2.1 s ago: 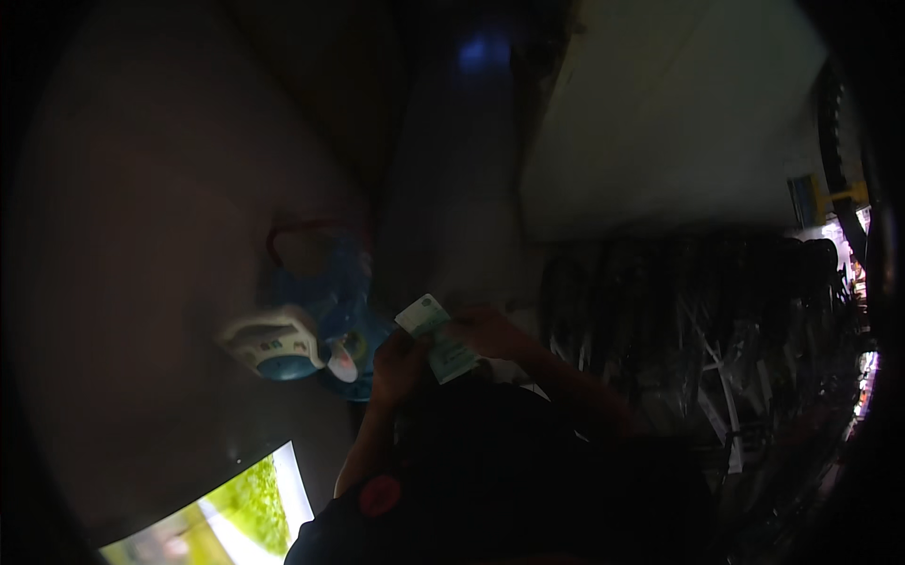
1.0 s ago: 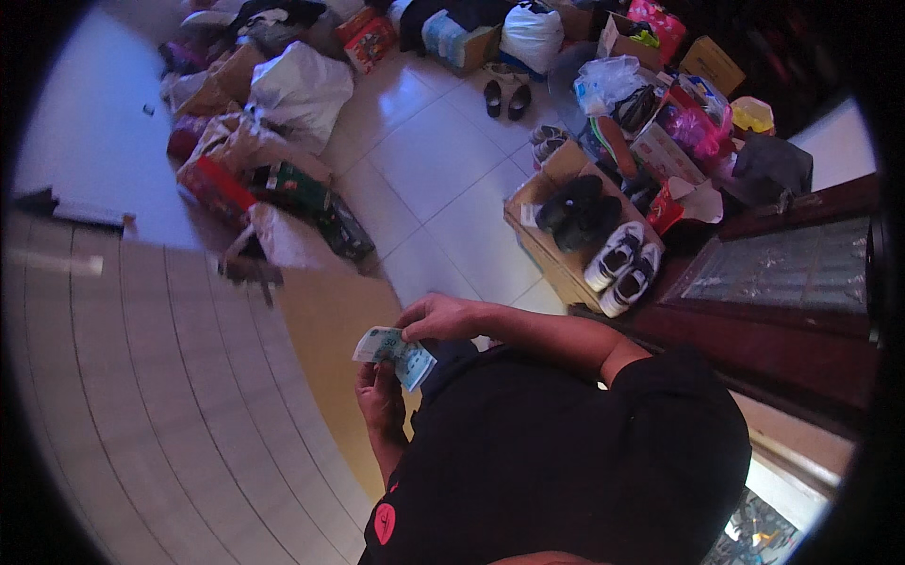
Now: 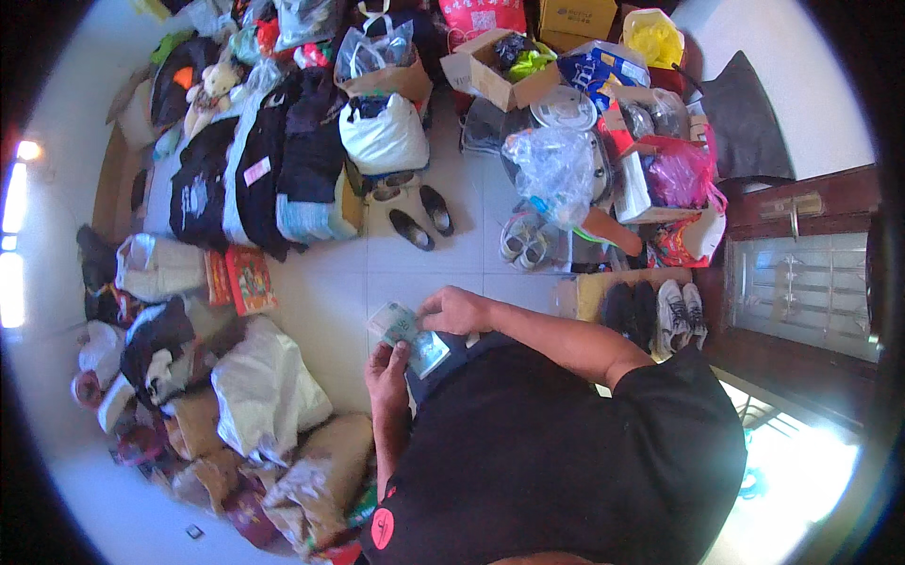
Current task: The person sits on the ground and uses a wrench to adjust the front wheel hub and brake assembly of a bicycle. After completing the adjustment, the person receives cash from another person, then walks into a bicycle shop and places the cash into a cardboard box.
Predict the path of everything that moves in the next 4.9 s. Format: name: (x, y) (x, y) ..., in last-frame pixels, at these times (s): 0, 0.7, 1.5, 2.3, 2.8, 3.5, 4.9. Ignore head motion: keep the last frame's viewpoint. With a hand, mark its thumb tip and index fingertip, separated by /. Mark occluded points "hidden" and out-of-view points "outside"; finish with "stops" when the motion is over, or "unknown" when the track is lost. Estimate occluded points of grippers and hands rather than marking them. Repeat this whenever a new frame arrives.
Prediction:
green banknotes: (409, 339) (355, 154) (481, 49) (527, 57) stops
pink 100-yuan banknote: hidden hidden hidden (497, 101) (481, 64) (472, 102) (496, 101)
black and neon-yellow plastic bag bundle: (525, 55) (516, 49) (610, 71) (613, 108) (611, 101) (598, 44) (514, 94)
left hand: (402, 344)/(404, 336) (349, 177)/(352, 175) (470, 62)/(462, 72) (491, 95)/(487, 93) (474, 67)/(472, 57) (453, 102)/(461, 99) (473, 103)/(480, 97)
right hand: (421, 326)/(420, 326) (519, 78)/(536, 48) (636, 96)/(640, 87) (630, 134)/(637, 127) (630, 130)/(635, 119) (623, 63)/(629, 59) (498, 93)/(502, 98)

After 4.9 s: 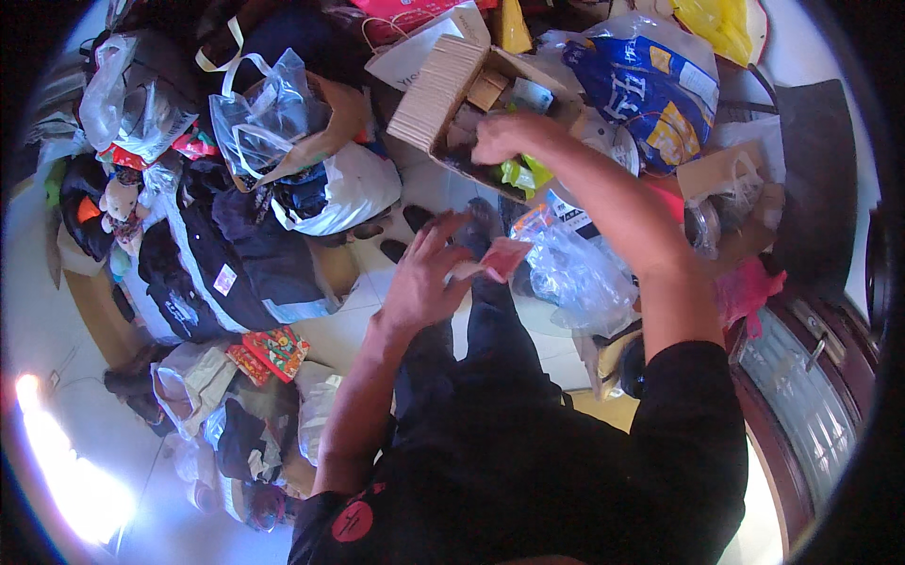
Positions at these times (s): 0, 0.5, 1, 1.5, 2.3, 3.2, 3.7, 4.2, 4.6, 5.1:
pink 100-yuan banknote: (501, 258) (506, 212) (506, 210) (512, 209) hidden hidden (450, 281) (444, 410) (513, 455) (616, 483)
black and neon-yellow plastic bag bundle: (518, 169) (520, 166) (522, 160) (532, 157) (475, 163) (470, 157) (508, 165) stops
left hand: (466, 274)/(473, 258) (481, 212)/(491, 193) (485, 209)/(494, 191) (489, 209)/(498, 192) (472, 216)/(482, 192) (466, 218)/(489, 201) (450, 288)/(458, 281) (426, 423)/(429, 411) (503, 448)/(510, 441) (617, 484)/(615, 478)
right hand: (489, 157)/(495, 155) (509, 158)/(509, 156) (498, 153)/(490, 147) (517, 181)/(498, 148) (474, 133)/(497, 115) (477, 140)/(483, 132) (482, 305)/(486, 251) (462, 407)/(466, 404) (526, 468)/(525, 462) (617, 489)/(613, 483)

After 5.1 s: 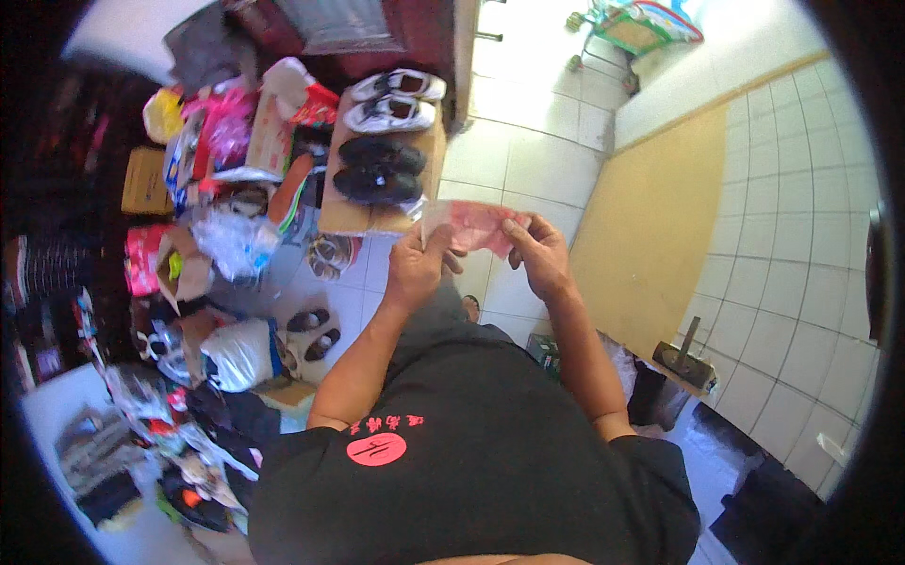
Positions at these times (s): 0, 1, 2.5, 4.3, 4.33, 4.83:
pink 100-yuan banknote: (474, 227) outside outside outside outside outside
left hand: (448, 229)/(456, 231) outside outside outside outside outside
right hand: (502, 225)/(500, 232) (611, 7)/(601, 15) outside outside outside outside

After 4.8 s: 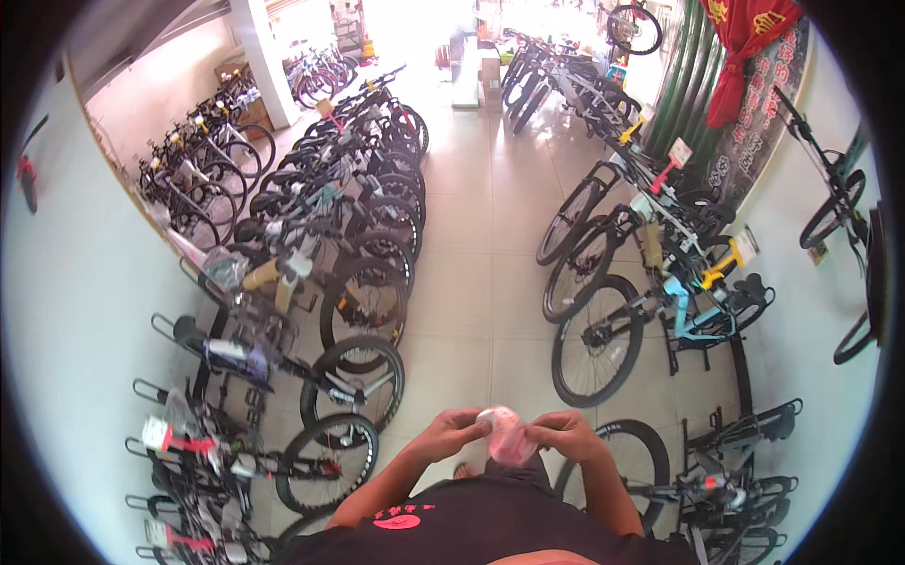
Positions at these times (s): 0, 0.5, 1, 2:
pink 100-yuan banknote: (506, 435) (461, 218) (469, 125) (448, 62)
left hand: (485, 426)/(494, 421) (440, 220)/(446, 223) (456, 125)/(461, 131) (444, 63)/(445, 64)
right hand: (528, 431)/(524, 433) (480, 203)/(474, 211) (482, 120)/(480, 127) (456, 60)/(457, 63)

